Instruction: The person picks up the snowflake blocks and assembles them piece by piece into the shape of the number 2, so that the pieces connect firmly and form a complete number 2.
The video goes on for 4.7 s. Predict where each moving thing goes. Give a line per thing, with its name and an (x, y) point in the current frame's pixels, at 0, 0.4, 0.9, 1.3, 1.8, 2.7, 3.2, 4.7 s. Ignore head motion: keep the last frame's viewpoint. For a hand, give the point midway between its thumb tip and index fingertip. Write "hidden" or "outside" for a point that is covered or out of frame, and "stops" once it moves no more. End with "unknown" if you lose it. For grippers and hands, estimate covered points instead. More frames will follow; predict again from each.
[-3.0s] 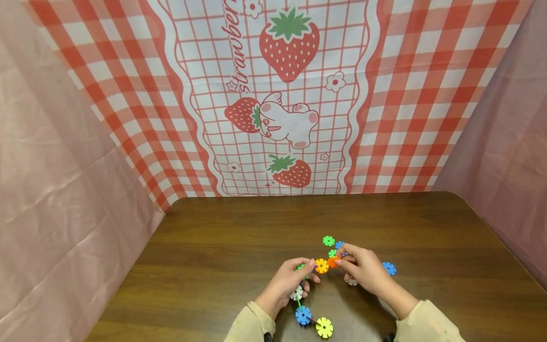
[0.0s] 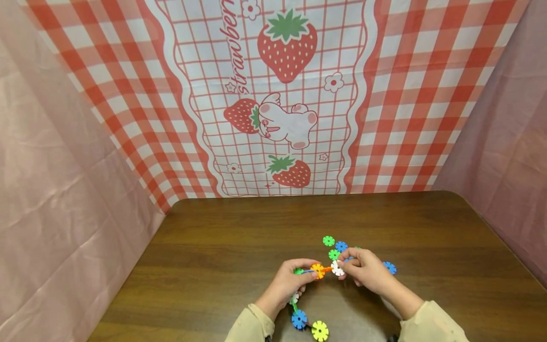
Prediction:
orange snowflake block: (327, 269) (326, 270) (321, 267) (320, 267) (318, 267) stops
white snowflake block: (338, 268) (336, 269) (331, 265) (330, 264) (328, 264) (328, 267) (327, 265) (324, 266)
left hand: (324, 268) (325, 268) (320, 267) (319, 266) (317, 267) stops
right hand: (341, 262) (338, 262) (342, 253) (339, 258) (342, 259) (344, 263) (344, 262) (365, 249)

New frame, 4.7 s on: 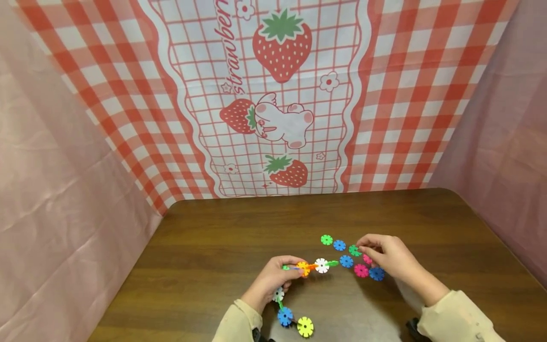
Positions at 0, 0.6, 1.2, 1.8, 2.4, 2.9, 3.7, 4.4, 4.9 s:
multicolored snowflake block chain: (303, 269) (302, 269) (302, 269) (303, 269) (302, 268) (303, 269) (303, 268) (300, 254) (296, 245)
orange snowflake block: (312, 267) (312, 268) (312, 268) (313, 268) (312, 266) (313, 268) (312, 266) (311, 255) (306, 251)
white snowflake block: (321, 265) (322, 266) (322, 266) (322, 266) (322, 264) (322, 266) (322, 264) (320, 255) (314, 256)
pink snowflake block: (361, 271) (361, 270) (351, 260) (345, 263) (343, 260) (342, 265) (341, 262) (340, 260) (333, 268)
left hand: (311, 267) (308, 268) (309, 268) (310, 269) (310, 268) (310, 269) (309, 263) (339, 269) (333, 261)
right hand: (362, 247) (363, 270) (352, 257) (344, 259) (344, 256) (341, 259) (340, 259) (343, 256) (336, 266)

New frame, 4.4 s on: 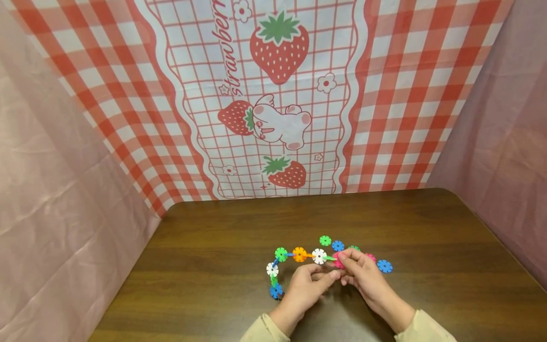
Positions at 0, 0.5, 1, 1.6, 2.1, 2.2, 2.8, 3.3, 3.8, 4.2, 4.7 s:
multicolored snowflake block chain: (298, 255) (295, 246) (301, 244) (305, 245) (306, 245) (305, 245) stops
white snowflake block: (319, 256) (313, 257) (314, 260) (314, 263) stops
green snowflake block: (330, 258) (322, 263) (319, 269) (316, 273) stops
pink snowflake block: (338, 260) (331, 269) (326, 277) (321, 280) stops
blue snowflake block: hidden (377, 274) (377, 274) (376, 274) (367, 275) (357, 274) (331, 274) (328, 278) (325, 273) stops
left hand: (338, 270) (331, 262) (329, 271) (326, 273) stops
right hand: (341, 256) (334, 266) (349, 269) (377, 273) (368, 270) (360, 270) (333, 268) (328, 269) stops

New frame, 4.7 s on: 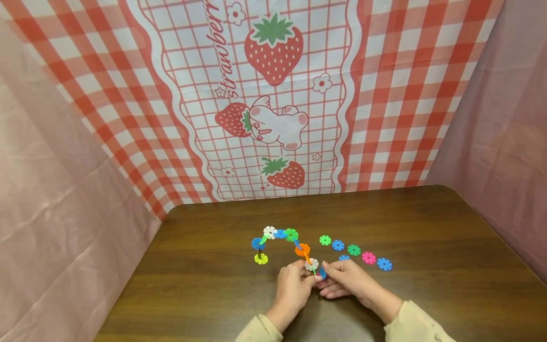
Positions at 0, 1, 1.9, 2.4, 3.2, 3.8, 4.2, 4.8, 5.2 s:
right hand: (324, 270) (326, 267) (327, 269) (327, 268) (326, 272) (328, 270) (327, 269) (335, 263) (346, 259)

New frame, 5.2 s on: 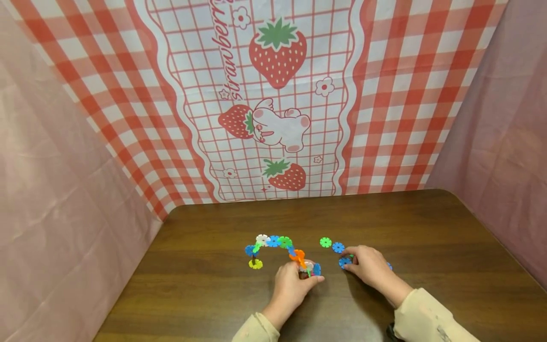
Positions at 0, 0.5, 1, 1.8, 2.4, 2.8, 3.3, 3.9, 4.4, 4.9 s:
multicolored snowflake block chain: (296, 254) (298, 255) (299, 255) (305, 255) (305, 256) (303, 255) (298, 251) (299, 252) (305, 255) (308, 257)
blue snowflake block: (316, 270) (318, 271) (319, 273) (322, 276) (323, 277) (323, 277) (318, 272) (319, 273) (322, 277) (324, 279)
blue snowflake block: (345, 262) (345, 264) (331, 262) (325, 268) (325, 269) (326, 270) (320, 263) (322, 264) (326, 268) (327, 272)
blue snowflake block: (390, 267) (390, 267) (390, 267) (390, 267) (390, 267) (390, 267) (385, 266) (380, 266) (339, 261) (332, 267)
right hand: (346, 261) (349, 263) (335, 258) (330, 262) (330, 264) (330, 262) (370, 253) (380, 262) (342, 255) (334, 258)

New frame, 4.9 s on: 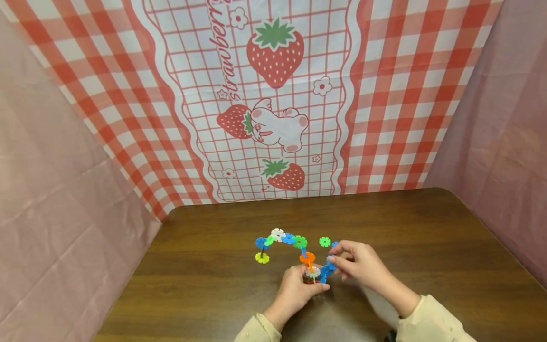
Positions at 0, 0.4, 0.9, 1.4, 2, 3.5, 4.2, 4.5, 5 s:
multicolored snowflake block chain: (307, 256) (307, 257) (308, 257) (311, 256) (312, 258) (295, 250) (307, 256) stops
orange snowflake block: (310, 265) (311, 266) (311, 266) (313, 265) (314, 265) (300, 259) (310, 266) stops
pink snowflake block: hidden hidden hidden hidden hidden (312, 288) (315, 293) (316, 294) (319, 298)
blue snowflake block: (331, 266) (329, 263) (328, 262) (328, 262) (328, 261) (317, 254) (329, 263) stops
pink snowflake block: (370, 258) (370, 258) (370, 258) (370, 258) (370, 258) (361, 253) (333, 252) stops
right hand: (333, 257) (332, 262) (330, 262) (333, 260) (332, 262) (361, 255) (335, 249) (333, 253) (327, 263)

